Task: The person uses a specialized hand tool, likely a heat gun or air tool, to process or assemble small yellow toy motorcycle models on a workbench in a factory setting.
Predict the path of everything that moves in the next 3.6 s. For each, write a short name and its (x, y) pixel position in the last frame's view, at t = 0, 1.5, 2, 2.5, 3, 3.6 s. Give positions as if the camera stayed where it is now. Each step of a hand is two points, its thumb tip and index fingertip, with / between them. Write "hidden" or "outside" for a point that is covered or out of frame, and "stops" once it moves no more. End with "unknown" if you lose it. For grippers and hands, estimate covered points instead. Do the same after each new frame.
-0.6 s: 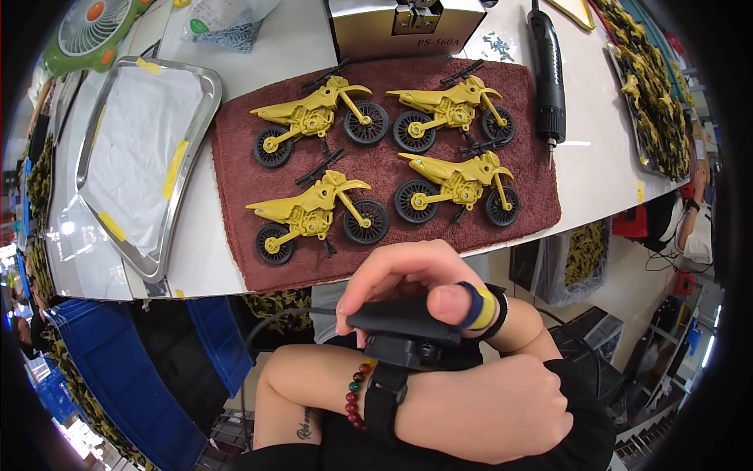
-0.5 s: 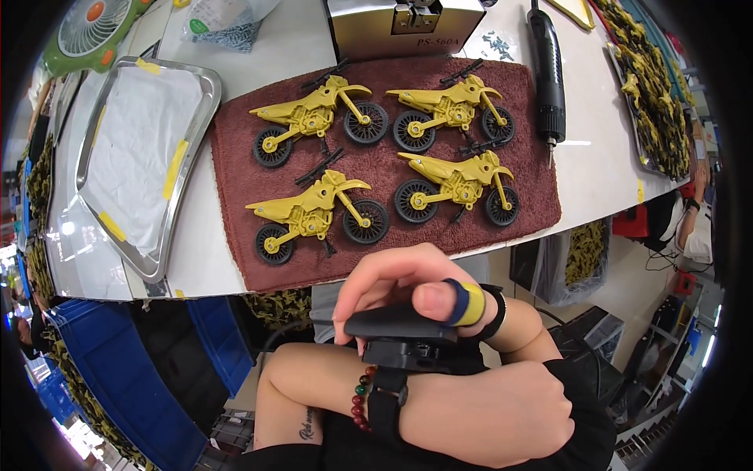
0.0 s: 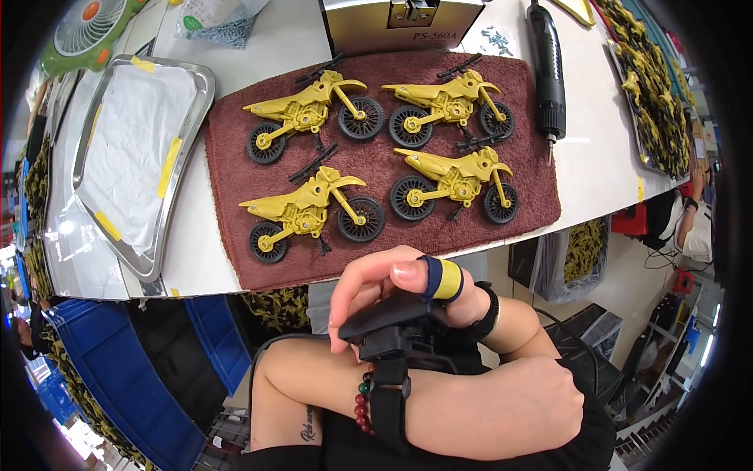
yellow toy motorcycle: (307, 111) (307, 111) (307, 111) (307, 111) (307, 111) (237, 149)
yellow toy motorcycle: (307, 210) (307, 210) (307, 210) (307, 210) (307, 210) (256, 248)
yellow toy motorcycle: (448, 104) (448, 104) (448, 104) (448, 104) (448, 104) (466, 165)
yellow toy motorcycle: (458, 179) (458, 179) (458, 179) (458, 179) (458, 179) (481, 220)
left hand: (533, 424)/(530, 417) (71, 97)/(97, 165) (111, 102)/(123, 154) (146, 103)/(178, 201) (293, 246)/(286, 160) (258, 284)/(233, 218)
right hand: (391, 265)/(340, 321) (348, 336)/(338, 253) (348, 327)/(343, 238) (366, 328)/(323, 242) (494, 227)/(479, 144) (503, 211)/(464, 147)

